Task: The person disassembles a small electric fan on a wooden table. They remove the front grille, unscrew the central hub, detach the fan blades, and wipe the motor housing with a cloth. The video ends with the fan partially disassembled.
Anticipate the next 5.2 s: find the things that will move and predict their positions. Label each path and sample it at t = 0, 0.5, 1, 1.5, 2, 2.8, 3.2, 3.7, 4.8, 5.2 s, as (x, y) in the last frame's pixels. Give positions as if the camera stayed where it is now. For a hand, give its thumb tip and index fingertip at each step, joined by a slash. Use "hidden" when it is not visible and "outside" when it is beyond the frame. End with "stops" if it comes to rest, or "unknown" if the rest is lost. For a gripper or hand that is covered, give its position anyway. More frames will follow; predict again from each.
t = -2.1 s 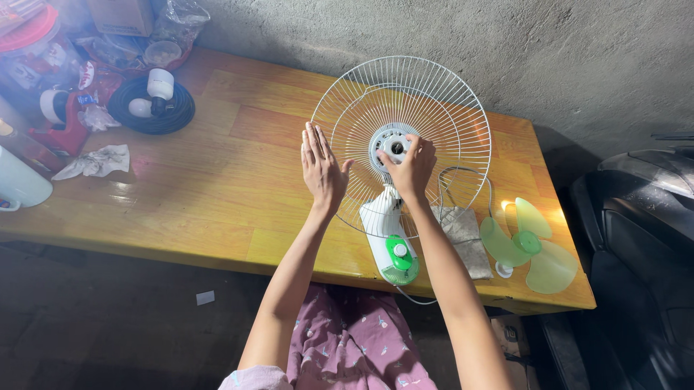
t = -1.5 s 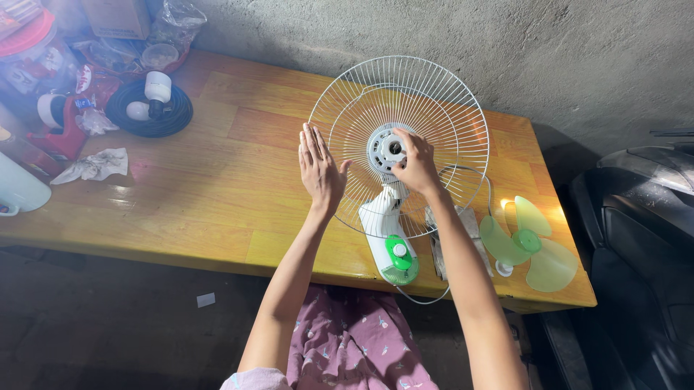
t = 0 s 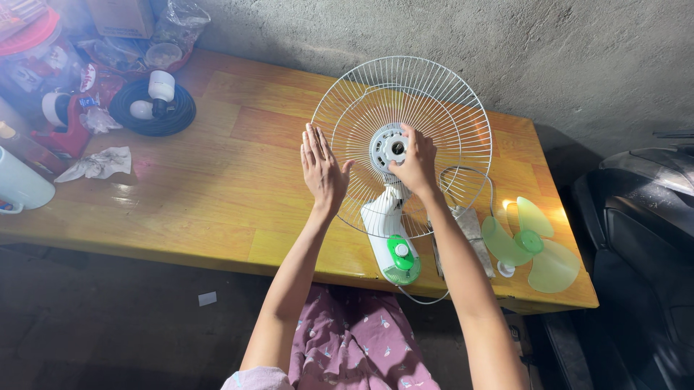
right hand: (392, 162)/(403, 126) (383, 164)/(411, 130) (396, 164)/(397, 134) (379, 155)/(406, 138) (398, 164)/(393, 135) (399, 165)/(394, 135) (379, 156)/(406, 138) (396, 166)/(402, 128) (388, 162)/(410, 131) (389, 159)/(406, 131)

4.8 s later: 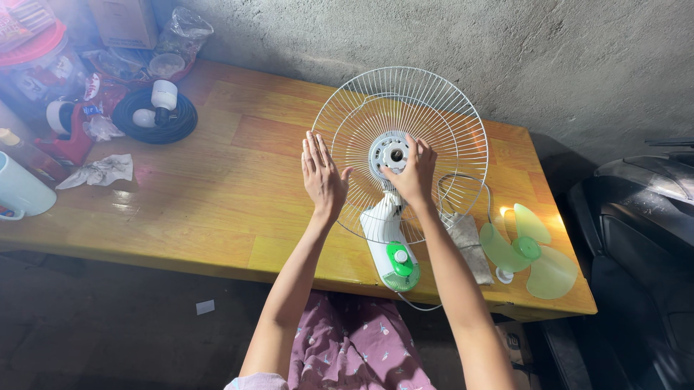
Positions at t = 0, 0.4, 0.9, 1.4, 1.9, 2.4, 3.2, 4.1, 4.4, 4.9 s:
white plastic lock nut: (397, 155) (396, 155) (396, 154) (396, 155) (395, 156) (398, 153) (404, 150) (518, 197) (523, 241) (495, 264)
right hand: (386, 168)/(407, 138) (387, 165)/(403, 137) (379, 167)/(405, 136) (391, 171)/(397, 131) (376, 167)/(405, 140) (390, 168)/(399, 135) (389, 164)/(412, 135) (494, 200)/(530, 192) (504, 242)/(532, 238) (481, 265)/(498, 255)

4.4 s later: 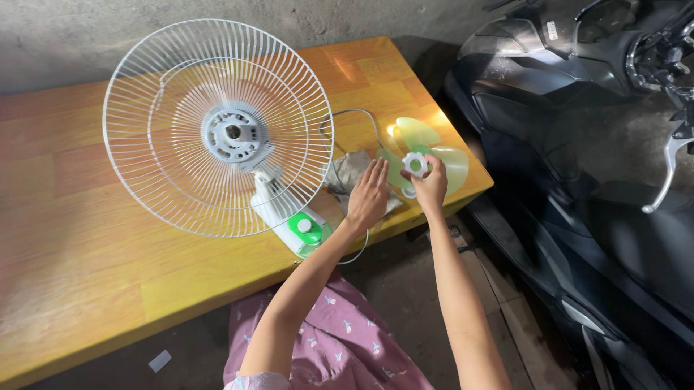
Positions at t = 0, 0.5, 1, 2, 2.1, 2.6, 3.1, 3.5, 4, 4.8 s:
white plastic lock nut: (415, 165) (408, 194) (419, 192) stops
white wire fan grille: (226, 131) (226, 131) (226, 131) (226, 131) (226, 131) (226, 131) (226, 131) (226, 131) (209, 144) (216, 143)
left hand: (388, 191)/(385, 163) (395, 213)/(395, 197) (392, 206)/(398, 189) (375, 180)/(374, 152) (369, 174)/(367, 142) (286, 157)/(267, 119) (221, 169)/(190, 144) (220, 176)/(191, 151) (156, 206)/(101, 180) (154, 210)/(92, 179)
right hand: (402, 171)/(425, 157) (398, 199)/(409, 182) (410, 196)/(425, 185) (386, 161)/(400, 137) (378, 151)/(392, 124) (310, 137)/(315, 95) (247, 147)/(241, 123) (243, 148)/(239, 128) (263, 139)/(259, 110) (330, 110)/(326, 95)

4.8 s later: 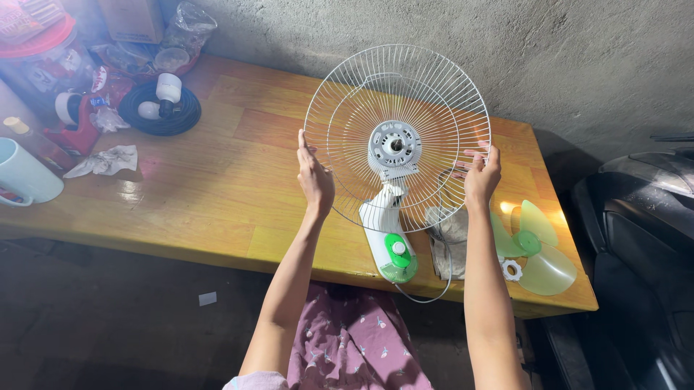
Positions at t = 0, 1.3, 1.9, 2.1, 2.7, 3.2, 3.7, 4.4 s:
white wire fan grille: (396, 142) (482, 110) (517, 149) (514, 160) (495, 170) (487, 171) (480, 175) (480, 182)
beige cleaning cloth: (449, 241) (449, 241) (449, 241) (449, 241) (449, 241) (449, 241) (449, 241) (459, 231)
left hand: (316, 170)/(299, 132) (433, 163)/(401, 121) (467, 204)/(466, 198) (464, 232)/(462, 228) (446, 233)/(456, 224) (425, 201)/(422, 199) (430, 213)/(427, 204) (446, 220)/(446, 207)
right hand: (478, 154)/(480, 142) (544, 179)/(531, 173) (551, 217)/(542, 211) (544, 223)/(534, 215) (523, 223)/(519, 216) (508, 217)/(510, 211) (493, 214)/(503, 211) (463, 224)/(467, 215)

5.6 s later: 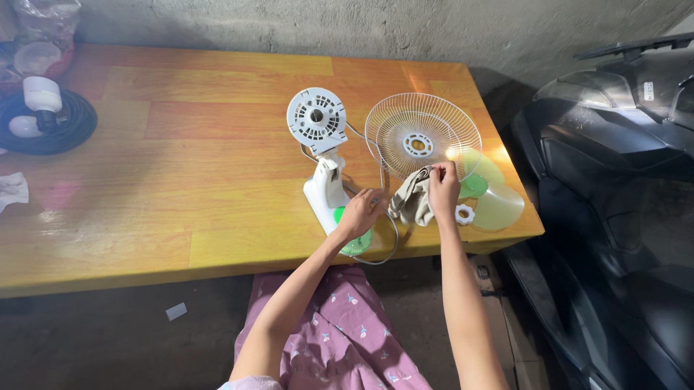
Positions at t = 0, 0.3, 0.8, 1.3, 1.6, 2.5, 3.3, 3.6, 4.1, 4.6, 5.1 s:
beige cleaning cloth: (413, 197) (410, 191) (385, 180) (361, 171) (357, 180) (355, 199) (340, 151) (334, 143) (329, 129) (326, 128) (330, 132)
white and green fan body: (327, 175) (327, 175) (327, 175) (339, 182) (339, 184) (337, 197) stops
left hand: (386, 204)/(382, 189) (396, 190)/(387, 180) (355, 172)/(352, 160) (291, 127)/(292, 115) (295, 133)/(299, 119) (278, 145)/(282, 141) (295, 153)/(279, 132) (339, 170)/(281, 129) (335, 175)/(283, 134) (332, 169)/(281, 135) (305, 157)/(284, 134)
right hand: (433, 168)/(435, 166) (418, 160)/(409, 160) (402, 167)/(394, 144) (364, 124)/(361, 116) (359, 130)/(356, 126) (345, 145)/(342, 145) (312, 133)/(310, 125) (306, 139)/(304, 120) (305, 132)/(296, 119) (300, 121)/(296, 115) (310, 136)/(299, 130)

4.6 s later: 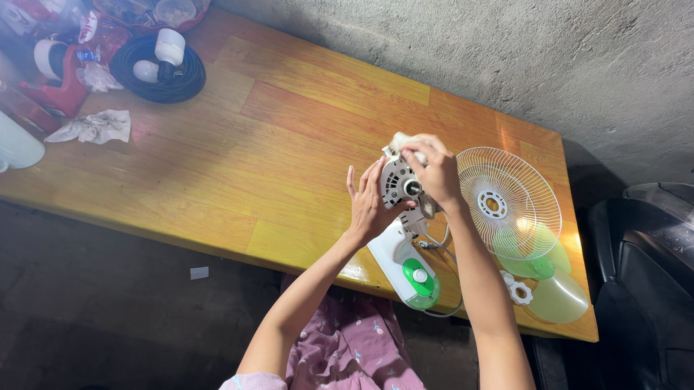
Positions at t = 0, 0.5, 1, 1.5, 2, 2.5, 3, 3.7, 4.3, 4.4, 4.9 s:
beige cleaning cloth: (416, 163) (419, 168) (416, 166) (429, 160) (433, 174) (427, 176) (426, 173) (429, 189) (422, 199) stops
left hand: (416, 208)/(379, 160) (394, 189)/(381, 160) (390, 186)/(381, 160) (388, 185)/(381, 158) (383, 175)/(386, 156) (381, 176)/(384, 154) (383, 179)/(393, 151) (384, 170)/(390, 149) stops
right hand: (404, 155)/(403, 147) (408, 171)/(401, 163) (406, 171)/(401, 166) (421, 170)/(412, 159) (438, 181)/(419, 173) (430, 182)/(410, 169) (438, 188)/(414, 170) (432, 204)/(420, 187) (410, 211)/(407, 196) stops

